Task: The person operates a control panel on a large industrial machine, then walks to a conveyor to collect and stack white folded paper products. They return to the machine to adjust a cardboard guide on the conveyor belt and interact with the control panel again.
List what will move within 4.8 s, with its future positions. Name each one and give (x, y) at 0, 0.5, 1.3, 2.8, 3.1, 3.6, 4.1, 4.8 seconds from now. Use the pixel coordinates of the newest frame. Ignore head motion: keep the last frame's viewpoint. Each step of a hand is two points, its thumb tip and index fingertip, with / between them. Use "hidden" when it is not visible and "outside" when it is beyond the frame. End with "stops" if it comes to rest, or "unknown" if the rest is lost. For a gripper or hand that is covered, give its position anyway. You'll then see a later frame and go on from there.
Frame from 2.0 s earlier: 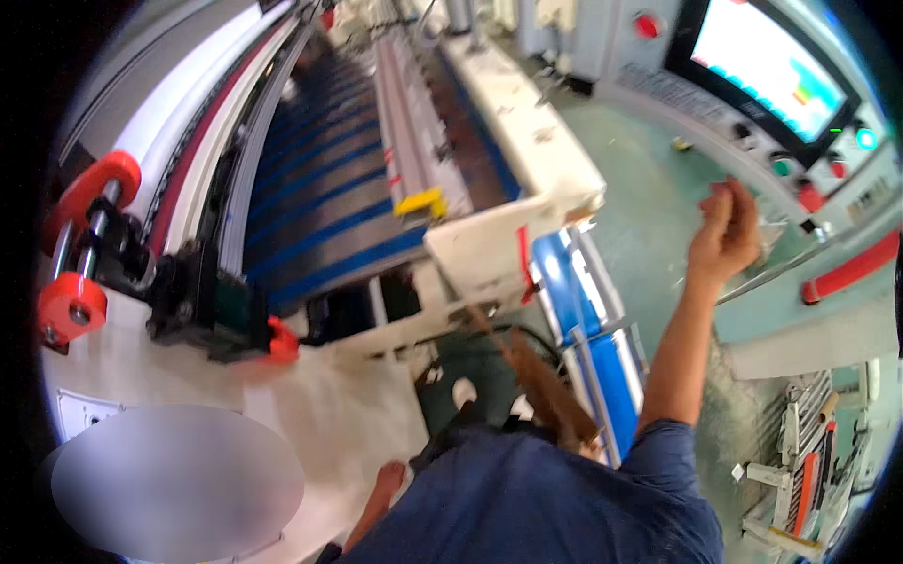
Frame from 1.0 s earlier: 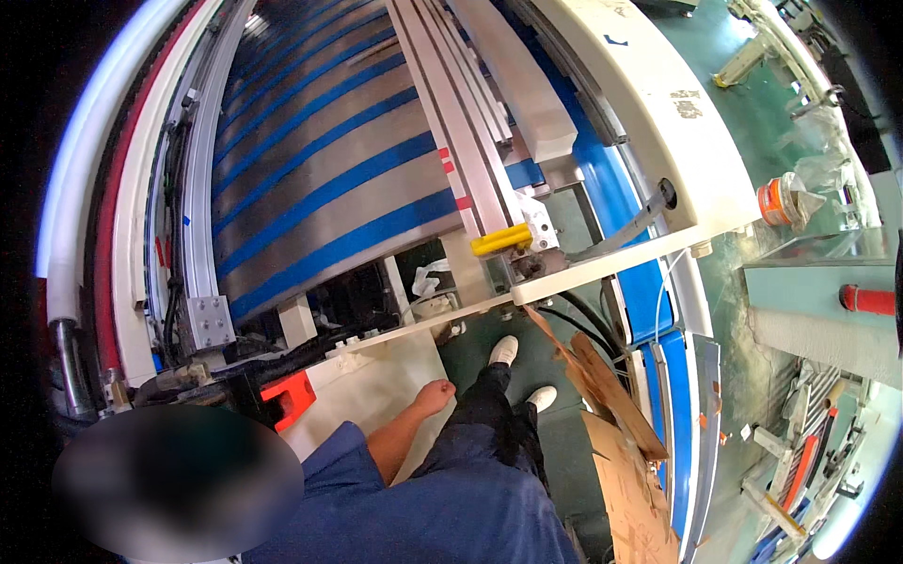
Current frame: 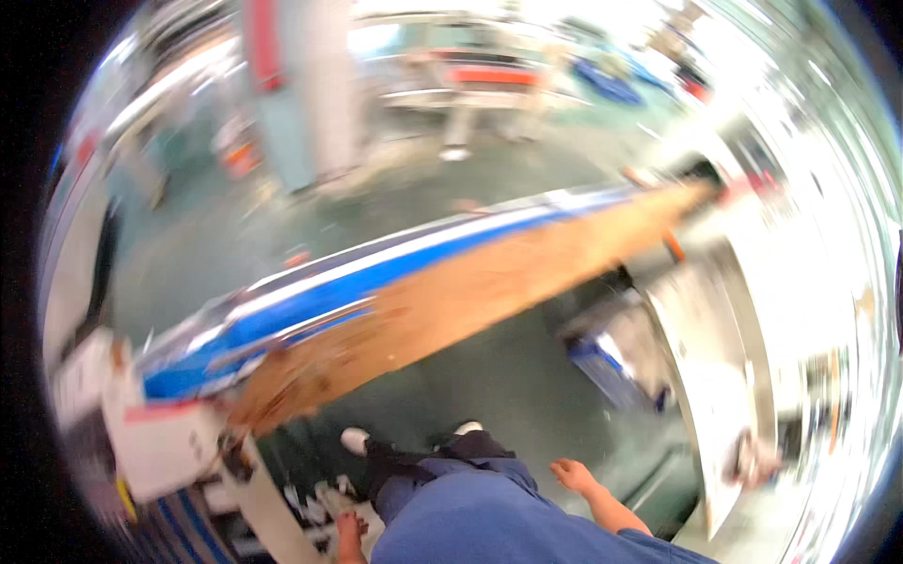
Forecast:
left hand: (352, 510)/(354, 513) (506, 368)/(501, 371) (700, 495)/(699, 489) (747, 416)/(743, 417) (749, 377)/(747, 380) (749, 353)/(746, 356) (738, 280)/(737, 283) (726, 233)/(726, 237)
right hand: (554, 470)/(556, 471) (621, 514)/(615, 516) outside (749, 467)/(749, 470) (755, 431)/(755, 433) (768, 319)/(765, 318) (757, 264)/(755, 266) (744, 200)/(741, 200)

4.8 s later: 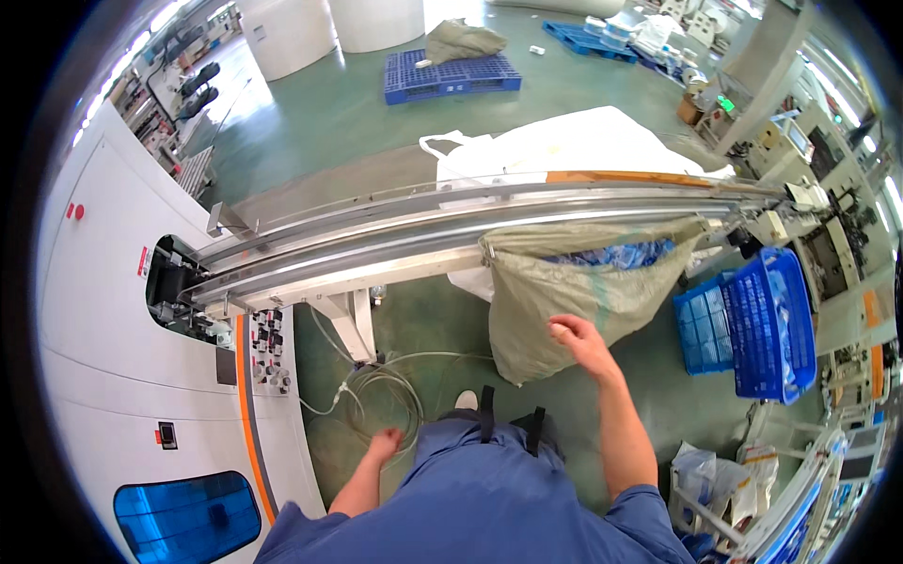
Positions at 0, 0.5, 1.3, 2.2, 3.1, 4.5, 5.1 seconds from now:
white folded tissue stack: hidden hidden hidden (374, 241) (672, 124) hidden hidden
white folded tissue stack: hidden hidden hidden hidden hidden (414, 238) (543, 217)
left hand: (398, 433)/(399, 441) (491, 434)/(487, 438) (467, 372)/(470, 376) (486, 394)/(488, 398) (482, 404)/(485, 407) (409, 238)/(381, 244) (547, 211)/(530, 211)
right hand: (556, 329)/(550, 323) (558, 197)/(552, 198) (534, 202)/(532, 211) (519, 207)/(522, 219) (688, 160)/(689, 156) (670, 214)/(663, 214) (688, 241)/(683, 241)

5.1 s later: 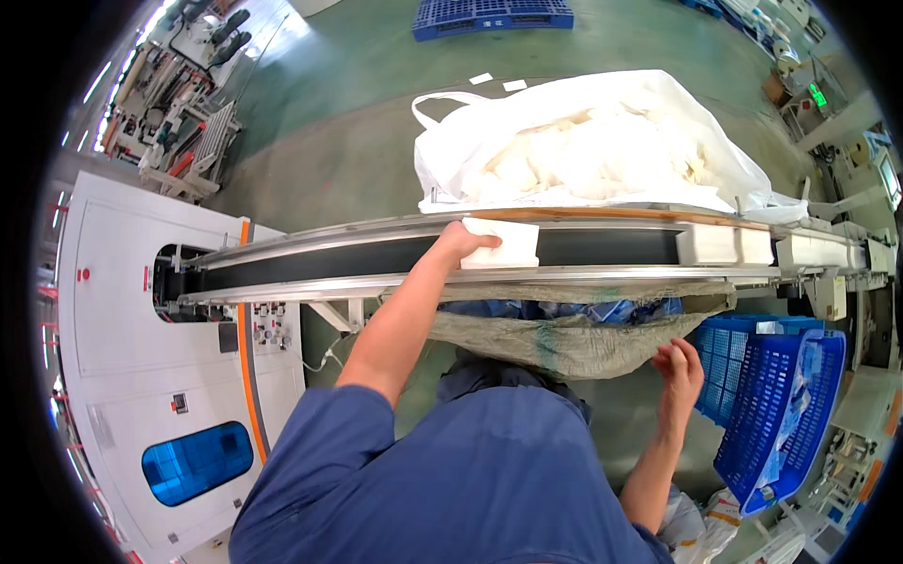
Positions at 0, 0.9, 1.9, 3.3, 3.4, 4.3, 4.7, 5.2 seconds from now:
white folded tissue stack: (501, 244) (556, 147) hidden hidden hidden hidden hidden hidden
left hand: (497, 244)/(484, 234) (361, 273)/(386, 271) (439, 404)/(443, 409) (427, 410)/(431, 416) (417, 411)/(421, 416) (417, 501)/(421, 500) (356, 534)/(362, 532) (391, 556)/(393, 555)
right hand: (676, 348)/(673, 338) (541, 162)/(581, 138) (573, 193)/(575, 196) (586, 202)/(586, 200) (585, 204)/(583, 200) (440, 416)/(443, 404) (394, 410)/(405, 401) (283, 517)/(286, 513)

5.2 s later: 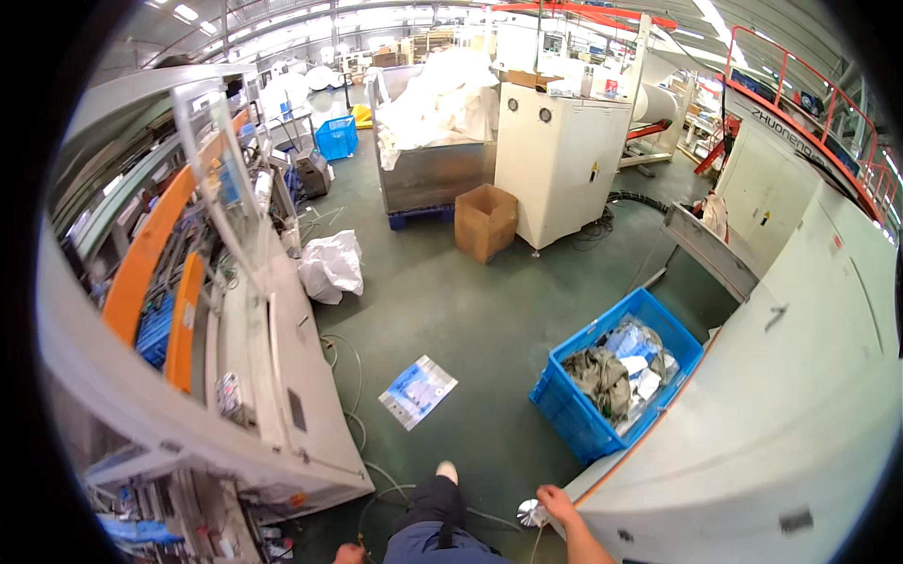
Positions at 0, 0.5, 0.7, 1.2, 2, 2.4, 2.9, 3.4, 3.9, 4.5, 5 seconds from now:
left hand: (362, 550)/(362, 557) (403, 325)/(402, 331) (434, 258)/(433, 263) (507, 252)/(506, 256) (601, 199)/(597, 200) (642, 179)/(641, 179) (704, 208)/(702, 209) (756, 248)/(754, 250) (793, 270)/(791, 272) (798, 253)/(797, 255) (795, 258)/(793, 259)
right hand: (538, 492)/(537, 496) (557, 451)/(558, 452) (579, 390)/(577, 399) (617, 205)/(619, 207) (682, 172)/(681, 175) (707, 191)/(708, 196) (749, 217)/(750, 222) (788, 257)/(786, 261) (826, 274)/(824, 276) (833, 248)/(832, 249) (831, 247)/(831, 248)

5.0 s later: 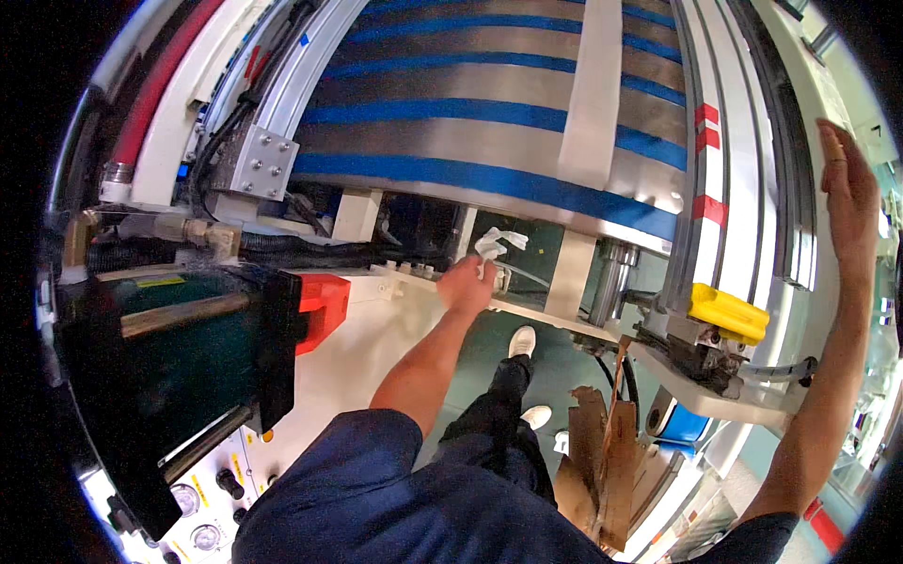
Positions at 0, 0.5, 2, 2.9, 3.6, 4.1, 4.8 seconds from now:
long white folded paper log: hidden hidden hidden (377, 33) (435, 41) (446, 42) (509, 24)
left hand: (491, 262)/(480, 266) (486, 263)/(479, 265) (491, 267)/(484, 273) (459, 232)/(460, 233) (379, 131)/(365, 135) (400, 138)/(380, 141) (497, 135)/(491, 133)
right hand: (825, 141)/(821, 126) (826, 135)/(824, 119) (822, 135)/(823, 118) (834, 150)/(837, 124) (867, 179)/(868, 150) unknown

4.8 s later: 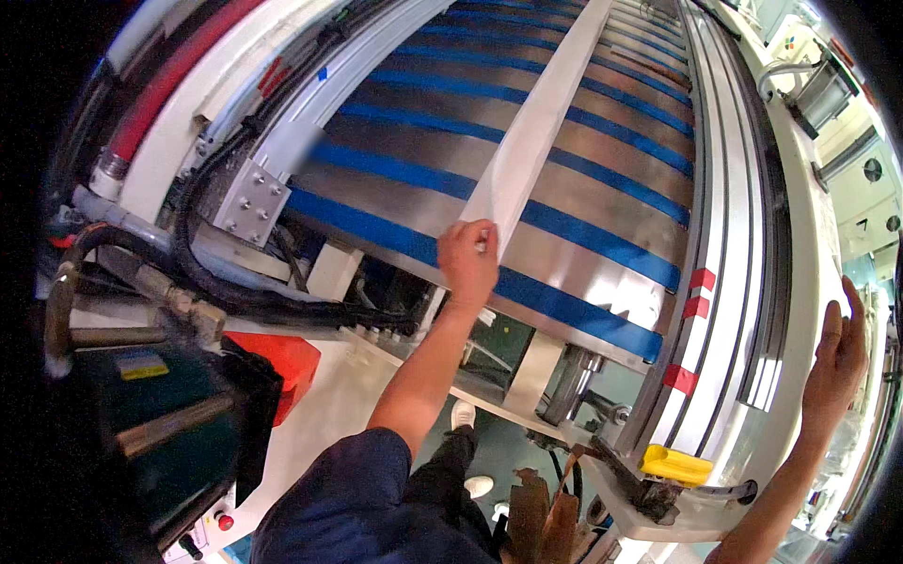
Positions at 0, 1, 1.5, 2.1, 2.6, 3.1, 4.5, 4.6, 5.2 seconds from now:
long white folded paper log: (539, 124) (600, 181) (695, 200) hidden hidden hidden hidden hidden hidden
left hand: (496, 230)/(490, 227) (562, 287)/(557, 281) (567, 412)/(571, 372) (383, 457)/(379, 447) (379, 461)/(377, 451) (381, 461)/(380, 452) (462, 467)/(464, 458) (472, 477)/(475, 467) (429, 538)/(439, 532)

